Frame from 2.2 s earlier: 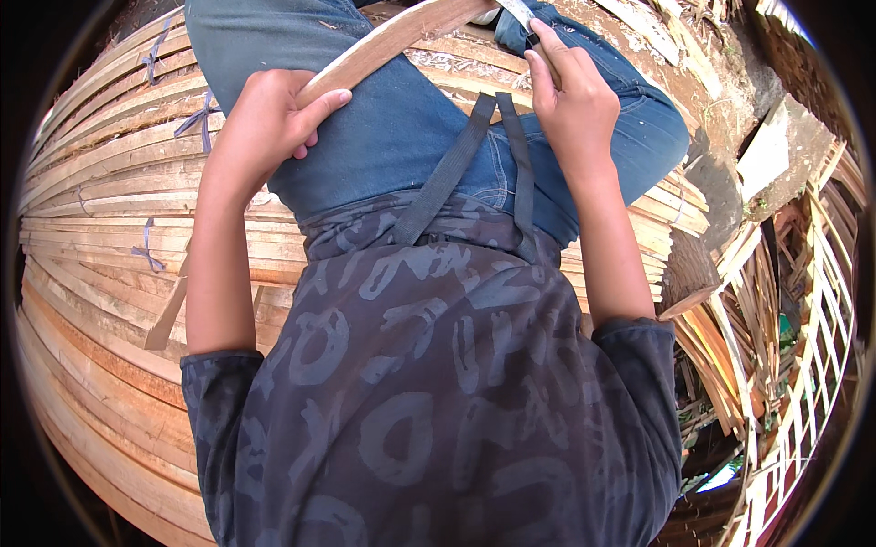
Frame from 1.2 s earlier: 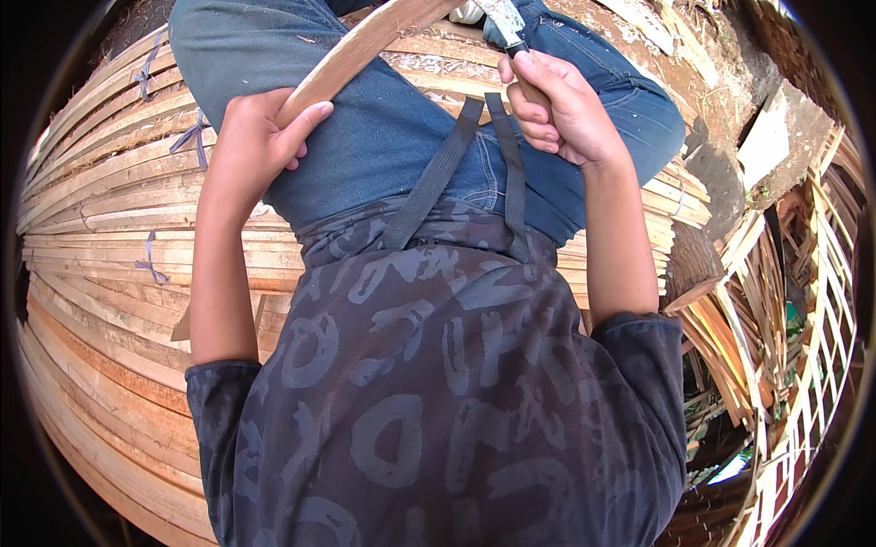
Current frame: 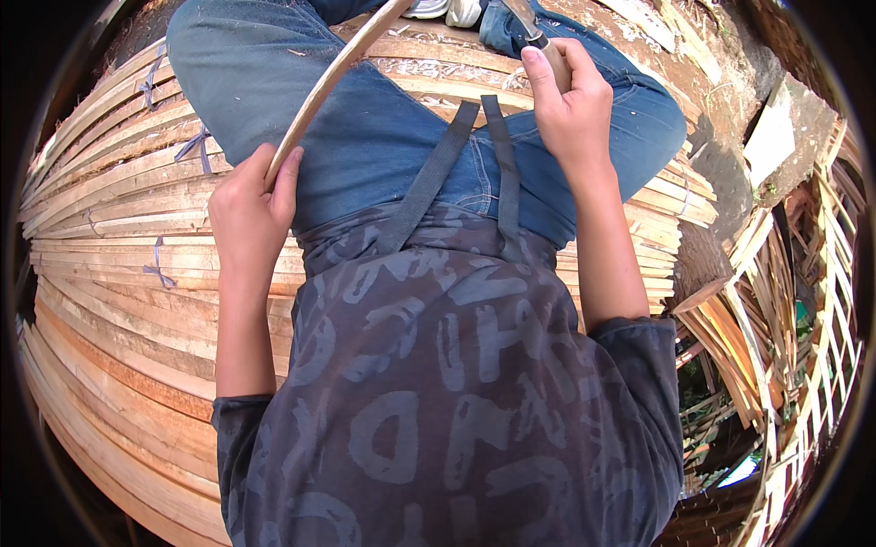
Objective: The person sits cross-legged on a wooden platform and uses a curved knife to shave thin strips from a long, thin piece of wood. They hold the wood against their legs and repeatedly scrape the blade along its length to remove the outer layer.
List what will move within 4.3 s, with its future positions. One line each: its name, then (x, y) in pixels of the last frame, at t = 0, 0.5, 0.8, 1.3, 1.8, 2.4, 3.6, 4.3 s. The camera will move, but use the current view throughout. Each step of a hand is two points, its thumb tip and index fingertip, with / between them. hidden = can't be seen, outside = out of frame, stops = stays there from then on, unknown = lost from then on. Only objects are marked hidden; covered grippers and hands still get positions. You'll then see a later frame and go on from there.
long thin wooden slat: (349, 53) (335, 60) (346, 65) (356, 72) (342, 67) stops
curved knife with wooden handle: (535, 36) (523, 23) (533, 33) (519, 70) (529, 48) (541, 54) (545, 50) (585, 31)
left hand: (293, 151)/(270, 178) (263, 170)/(250, 171) (269, 162)/(250, 168) (257, 150)/(241, 177) (258, 152)/(247, 201) (263, 136)/(245, 189) stops
right hand: (524, 49)/(537, 52) (528, 35)/(502, 38) (534, 44)/(516, 55) (513, 77)/(524, 94) (511, 57)/(518, 78) (524, 59)/(529, 65) (529, 60)/(532, 72) (550, 48)/(545, 56)

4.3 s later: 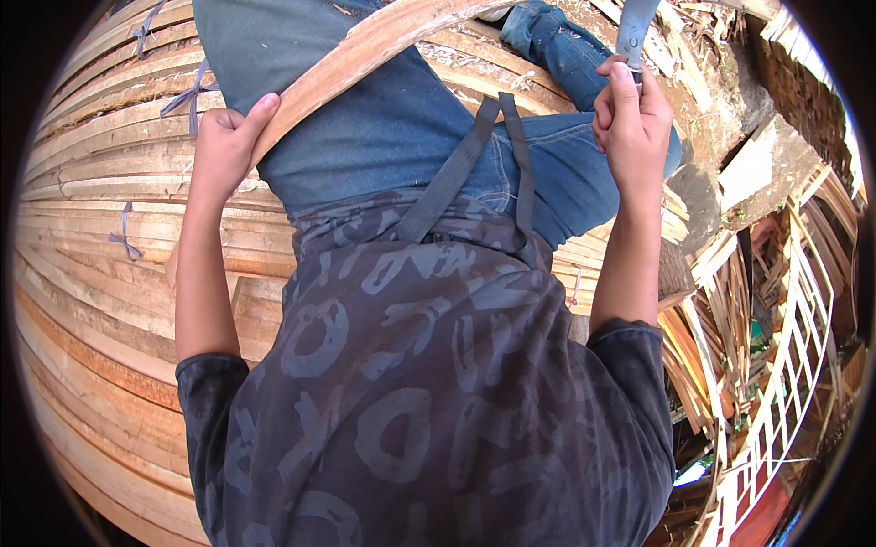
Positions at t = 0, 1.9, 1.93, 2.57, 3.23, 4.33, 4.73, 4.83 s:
curved knife with wooden handle: (630, 63) (575, 75) (585, 72) (570, 76) (536, 92) (520, 60) (648, 48) (647, 45)
left hand: (273, 99)/(244, 154) (268, 97)/(241, 152) (268, 96)/(242, 150) (264, 96)/(238, 152) (271, 90)/(240, 150) (278, 81)/(250, 145) stops
right hand: (595, 70)/(584, 74) (558, 81)/(558, 84) (576, 75)/(571, 79) (543, 92)/(554, 81) (517, 113)/(526, 89) (507, 66)/(532, 81) (638, 49)/(634, 71) (630, 48)/(626, 74)

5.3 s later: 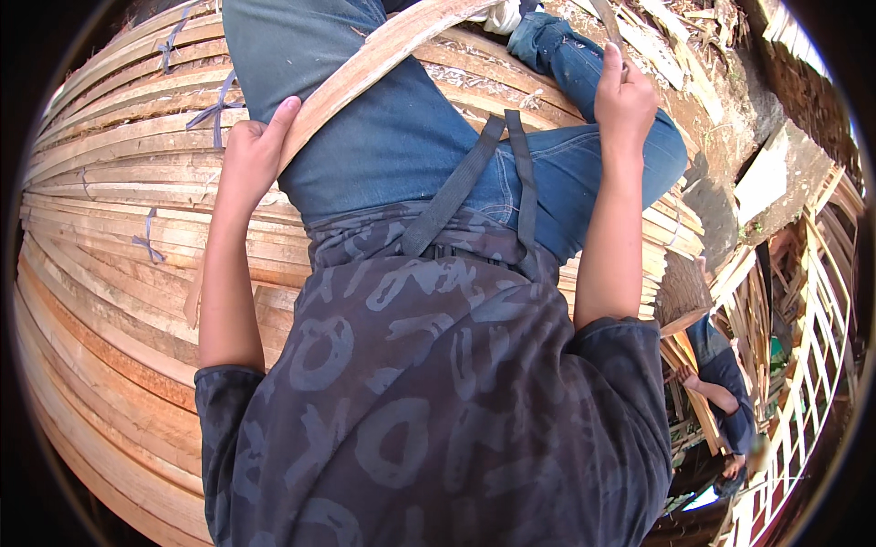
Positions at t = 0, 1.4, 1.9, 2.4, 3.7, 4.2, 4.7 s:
curved knife with wooden handle: (615, 37) (549, 45) (579, 28) (576, 53) (590, 61) (601, 16) (628, 86)
right hand: (607, 52)/(613, 81) (530, 45)/(569, 75) (562, 28)/(599, 53) (560, 50)/(598, 83) (573, 64)/(595, 106) (587, 22)/(614, 47) (614, 81)/(625, 112)

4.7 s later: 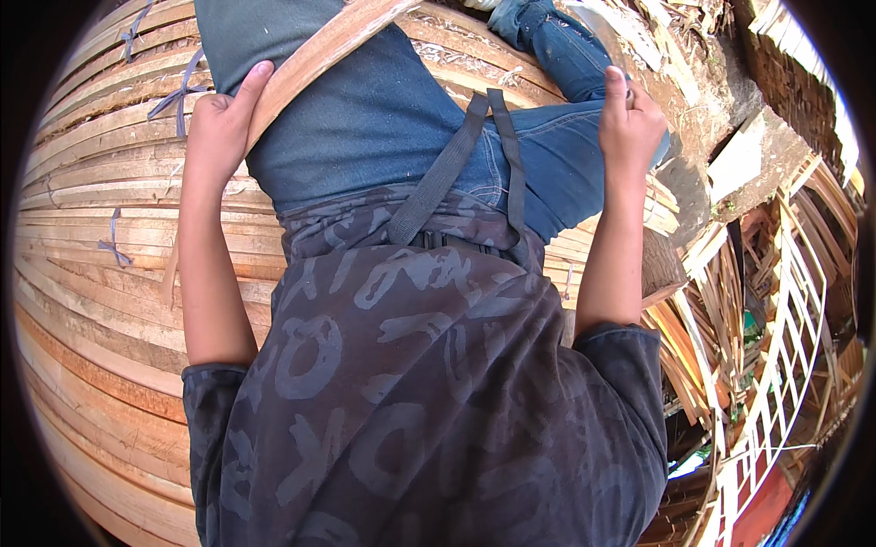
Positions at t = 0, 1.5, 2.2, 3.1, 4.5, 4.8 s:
long thin wooden slat: (349, 27) (363, 16) (366, 21) (344, 35) (340, 23) (343, 23)
curved knife with wooden handle: (620, 68) outside (609, 16) (463, 47) (508, 3) (502, 17)
left hand: (267, 66)/(242, 131) (283, 86)/(253, 135) (288, 77)/(252, 135) (294, 65)/(249, 135) (285, 58)/(250, 132) (281, 57)/(249, 131)
right hand: (608, 63)/(614, 94) outside/(563, 15) (587, 14)/(610, 52) (434, 51)/(487, 65) (480, 8)/(526, 34) (469, 24)/(513, 47)

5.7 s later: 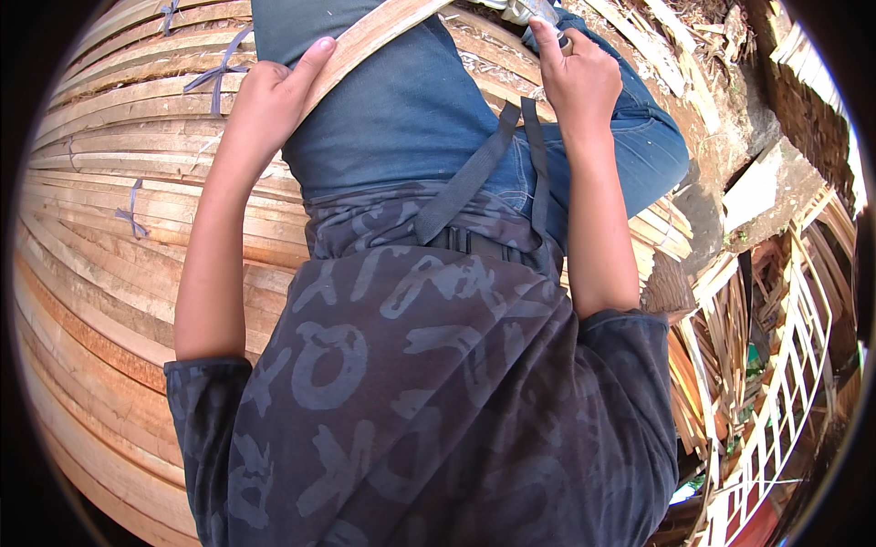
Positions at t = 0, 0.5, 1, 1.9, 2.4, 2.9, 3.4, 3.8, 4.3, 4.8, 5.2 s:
long thin wooden slat: (386, 22) (388, 23) (390, 25) (381, 28) (391, 23) (388, 21) (388, 22) (387, 19) (418, 17) (407, 51) (417, 50)
curved knife with wooden handle: (550, 22) (555, 16) (542, 26) (519, 36) (547, 42) (590, 24) (570, 43) (537, 57) (600, 70) (527, 59) (641, 59)
left hand: (331, 46)/(287, 114) (336, 46)/(289, 113) (332, 49)/(290, 118) (328, 44)/(285, 114) (329, 45)/(286, 113) (331, 44)/(284, 113) (326, 44)/(284, 114) (316, 66)/(277, 123) (324, 119)/(309, 125) (331, 123)/(297, 132) (332, 114)/(293, 123)
right hand: (529, 22)/(563, 52) (527, 22)/(564, 39) (553, 17)/(577, 42) (501, 36)/(544, 52) (532, 37)/(564, 56) (574, 8)/(580, 32) (540, 43)/(559, 69) (516, 54)/(528, 75) (584, 57)/(579, 87) (501, 62)/(532, 83) (619, 54)/(632, 87)

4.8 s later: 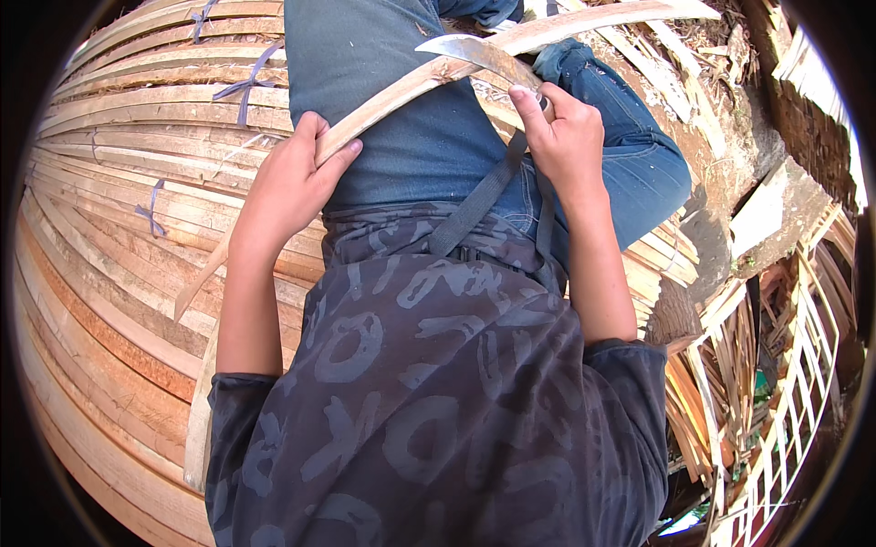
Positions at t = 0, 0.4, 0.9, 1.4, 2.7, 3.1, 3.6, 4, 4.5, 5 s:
long thin wooden slat: (424, 79) (433, 78) (438, 74) (434, 72) (438, 51) stops
curved knife with wooden handle: (534, 89) (641, 86) (642, 94) (707, 109) (617, 58) (651, 61) (631, 53) (664, 60) (694, 59) (640, 71)
left hand: (352, 143)/(320, 149) (353, 134)/(316, 140) (352, 129)/(314, 135) (349, 130)/(315, 133) (363, 116)/(319, 135) (363, 112)/(320, 131) (362, 114)/(320, 136) (357, 114)/(318, 134) (361, 111)/(317, 131) (358, 113)/(317, 138)
right hand: (510, 91)/(539, 112) (620, 83)/(634, 114) (617, 88)/(640, 126) (685, 105)/(689, 141) (604, 51)/(630, 83) (633, 56)/(658, 90) (612, 52)/(644, 81) (643, 51)/(668, 88) (679, 58)/(693, 92) (619, 62)/(642, 101)

